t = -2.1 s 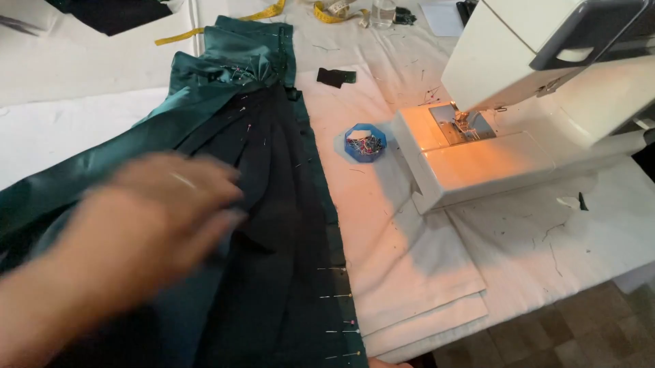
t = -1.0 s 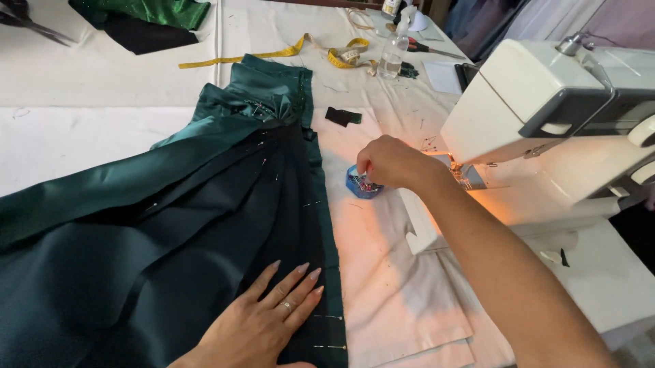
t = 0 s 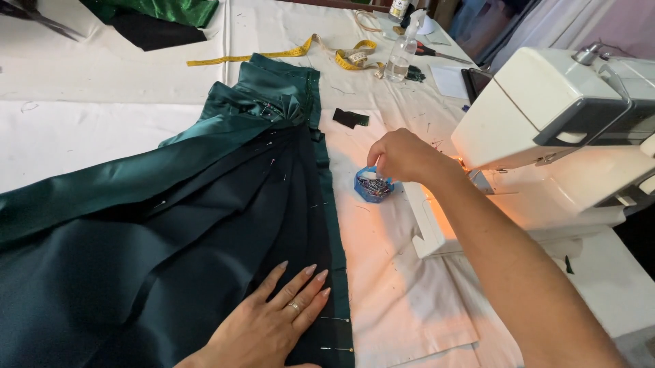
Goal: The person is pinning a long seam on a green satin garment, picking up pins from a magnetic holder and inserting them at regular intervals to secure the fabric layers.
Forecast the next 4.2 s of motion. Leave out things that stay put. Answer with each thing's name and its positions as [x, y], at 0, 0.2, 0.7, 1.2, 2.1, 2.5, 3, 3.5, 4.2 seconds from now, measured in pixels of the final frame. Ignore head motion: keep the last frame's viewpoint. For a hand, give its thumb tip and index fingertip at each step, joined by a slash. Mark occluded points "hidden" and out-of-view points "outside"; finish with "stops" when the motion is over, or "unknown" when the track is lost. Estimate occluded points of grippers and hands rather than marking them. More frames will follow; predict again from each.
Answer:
left hand: outside/[332, 295] outside/[331, 294] outside/[330, 294] outside/[331, 295] outside/[330, 293] outside/[331, 291] [350, 187]/[345, 190] [355, 193]/[352, 194] [374, 232]/[383, 230]
right hand: [388, 166]/[371, 172] [391, 181]/[374, 184] [376, 171]/[378, 176] [378, 171]/[379, 172] [375, 196]/[380, 201] [376, 195]/[382, 201] [409, 231]/[405, 223] [409, 238]/[401, 222] [380, 237]/[385, 219]

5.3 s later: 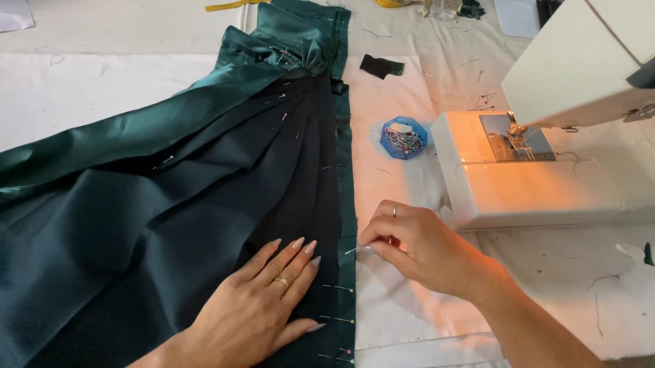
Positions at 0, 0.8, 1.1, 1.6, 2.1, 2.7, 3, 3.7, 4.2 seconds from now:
ball-head sewing pin: [353, 250] [346, 254] [347, 255] [346, 254] [345, 256] stops
left hand: [323, 327]/[320, 262] [331, 363]/[333, 281] [333, 362]/[327, 274] [332, 363]/[340, 280] [331, 366]/[338, 278] [331, 365]/[339, 281] [330, 366]/[340, 283] [328, 366]/[336, 289] [327, 366]/[334, 291]
right hand: [370, 247]/[361, 251] [364, 254]/[351, 253] [364, 252]/[353, 252] [363, 249]/[353, 247] [358, 252]/[350, 254] [360, 257]/[350, 258] [366, 268]/[349, 261] [359, 272]/[354, 263] [357, 268]/[349, 268]

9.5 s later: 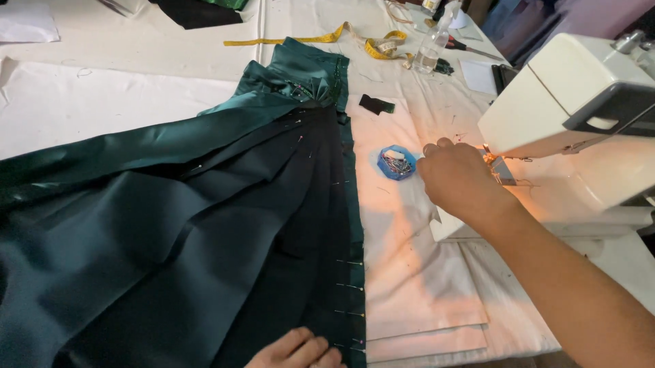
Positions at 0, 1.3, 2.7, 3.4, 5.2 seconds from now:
green satin garment: [241, 194] [241, 194] [238, 196] [234, 197] [228, 200]
right hand: [441, 180]/[436, 184] [376, 153]/[364, 155] [339, 115]/[349, 111] [343, 102]/[337, 93] [338, 80]/[342, 86]

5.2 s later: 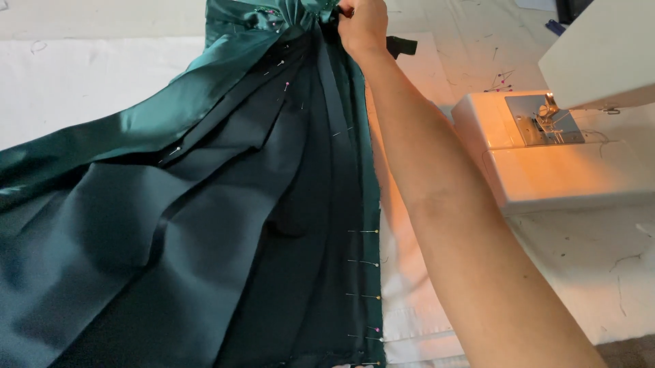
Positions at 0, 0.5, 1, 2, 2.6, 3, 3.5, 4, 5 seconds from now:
green satin garment: [231, 176] [239, 178] [236, 195] stops
ball-head sewing pin: [363, 232] [363, 232] [363, 232] [393, 246] [398, 248] [402, 250] stops
white-head sewing pin: [362, 263] [362, 263] [362, 263] [362, 263] [386, 279] [373, 278] [373, 278] [404, 260] [411, 262]
yellow-head sewing pin: [363, 295] [363, 295] [363, 295] [363, 295] [363, 295] [368, 300] hidden hidden [432, 254]
right hand: [344, 14]/[348, 22] [356, 46]/[362, 53] [356, 128]/[380, 129] [401, 259]/[403, 253] [389, 294]/[395, 283] [379, 308]/[386, 307] [417, 274]/[411, 261] [423, 269]/[422, 262] [351, 87]/[377, 83]

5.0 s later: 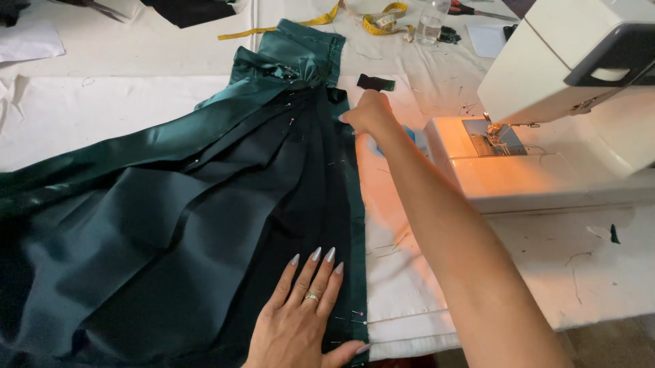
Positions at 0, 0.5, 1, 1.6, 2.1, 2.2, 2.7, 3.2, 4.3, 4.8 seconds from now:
green satin garment: [244, 189] [243, 188] [246, 187] [255, 183] [253, 184] [254, 186] [254, 185] [252, 185] [249, 185] [246, 186]
left hand: [369, 349]/[341, 268] [368, 343]/[341, 265] [369, 342]/[346, 264] [369, 342]/[352, 267] [369, 343]/[347, 264] [369, 344]/[343, 263] [367, 342]/[338, 260] [367, 343]/[329, 258] [372, 337]/[346, 277] [370, 336]/[349, 280]
right hand: [339, 118]/[360, 115] [333, 116]/[345, 114] [334, 104]/[345, 108] stops

